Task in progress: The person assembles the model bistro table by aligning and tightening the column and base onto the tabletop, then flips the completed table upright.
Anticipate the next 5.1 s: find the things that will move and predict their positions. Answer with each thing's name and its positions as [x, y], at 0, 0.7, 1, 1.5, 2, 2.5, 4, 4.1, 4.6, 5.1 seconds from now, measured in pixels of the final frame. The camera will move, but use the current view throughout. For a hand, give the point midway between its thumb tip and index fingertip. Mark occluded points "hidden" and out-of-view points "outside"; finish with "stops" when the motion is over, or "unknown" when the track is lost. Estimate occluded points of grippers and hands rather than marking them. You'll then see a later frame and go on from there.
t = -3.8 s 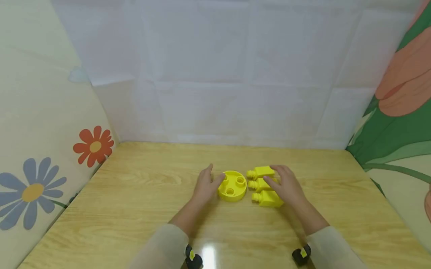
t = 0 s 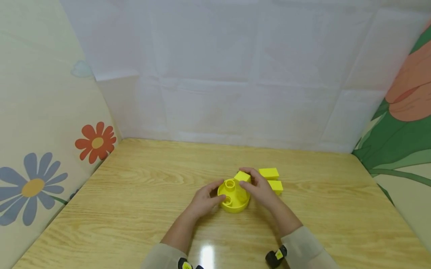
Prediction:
yellow block leg with threaded tip: [242, 185] [244, 185] [246, 186] [248, 187] [249, 188] [250, 189] [247, 194] [245, 194] [242, 191] [242, 190]
right hand: [226, 174] [232, 174] [238, 176] [240, 180] [239, 179] [241, 182] [237, 187] [236, 187] [227, 184] [230, 182]

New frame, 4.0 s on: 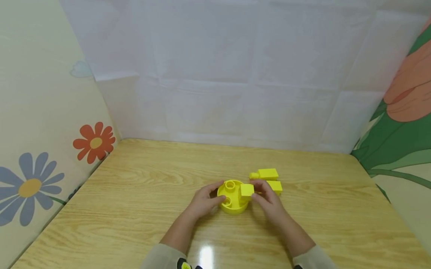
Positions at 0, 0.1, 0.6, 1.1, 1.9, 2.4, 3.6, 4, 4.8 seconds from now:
right hand: [236, 187] [235, 188] [226, 184] [229, 182] [227, 178] [230, 177] [237, 181] stops

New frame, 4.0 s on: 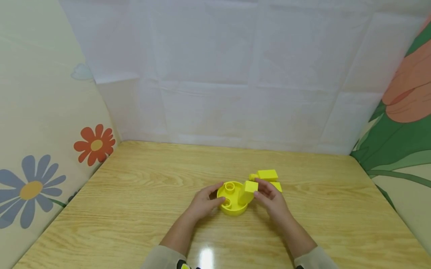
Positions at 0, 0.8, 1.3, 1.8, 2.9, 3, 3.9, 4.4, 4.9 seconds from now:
round yellow plastic tabletop with three sockets: [232, 198] [233, 198] [233, 199] [232, 195] [227, 190] [227, 190] [228, 189] [231, 190] [237, 194]
yellow block leg with threaded tip: [249, 192] [249, 192] [249, 193] [245, 193] [240, 193] [240, 193] [222, 191] [221, 190] [226, 191]
yellow block leg with threaded tip: [276, 187] [276, 187] [276, 187] [276, 187] [276, 187] [276, 187] [271, 191] [270, 187] [268, 182]
left hand: [211, 189] [211, 188] [211, 188] [207, 185] [230, 188] [232, 189] [209, 182] [213, 183] [214, 186]
right hand: [239, 184] [236, 186] [236, 186] [236, 188] [261, 181] [261, 183] [258, 188] [257, 184] [253, 174]

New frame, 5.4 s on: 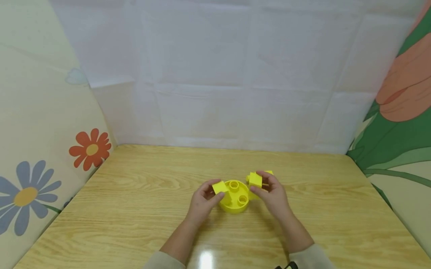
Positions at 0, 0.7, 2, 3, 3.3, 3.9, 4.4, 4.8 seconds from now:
yellow block leg with threaded tip: [254, 185] [241, 190] [239, 191] [241, 190] [243, 189] [246, 191] [247, 193] [245, 196]
right hand: [239, 178] [226, 182] [226, 181] [229, 179] [231, 182] [233, 182] [237, 187] [236, 191]

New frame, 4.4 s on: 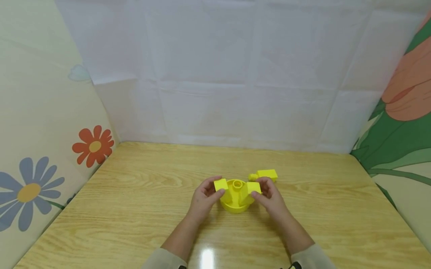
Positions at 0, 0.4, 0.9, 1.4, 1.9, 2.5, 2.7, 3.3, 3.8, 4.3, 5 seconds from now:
yellow block leg with threaded tip: [251, 192] [248, 194] [247, 195] [247, 196] [244, 196] [242, 194] [241, 194] [242, 190] [243, 189] [245, 189] [249, 190]
right hand: [240, 185] [239, 189] [233, 189] [237, 188] [232, 192] [225, 186] [228, 186] [228, 183] [227, 179] [233, 180] [234, 181]

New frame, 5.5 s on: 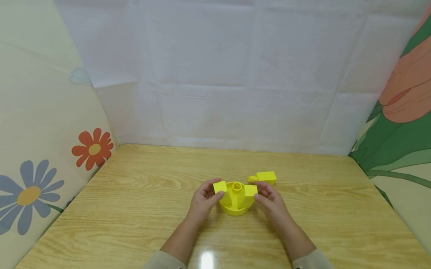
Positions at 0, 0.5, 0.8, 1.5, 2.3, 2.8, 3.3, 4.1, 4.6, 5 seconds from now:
yellow block leg with threaded tip: [223, 192] [222, 192] [222, 192] [222, 193] [220, 188] [220, 181] [220, 180] [219, 179] [221, 175] [227, 174]
yellow block leg with threaded tip: [249, 195] [247, 197] [247, 197] [247, 197] [244, 197] [236, 196] [236, 196] [236, 195] [229, 194] [224, 194]
left hand: [209, 185] [209, 184] [209, 185] [209, 185] [204, 179] [203, 173] [208, 185] [227, 191] [219, 190] [214, 190]
right hand: [239, 187] [235, 192] [233, 190] [232, 191] [231, 190] [227, 191] [253, 176] [254, 173] [251, 180] [253, 176]

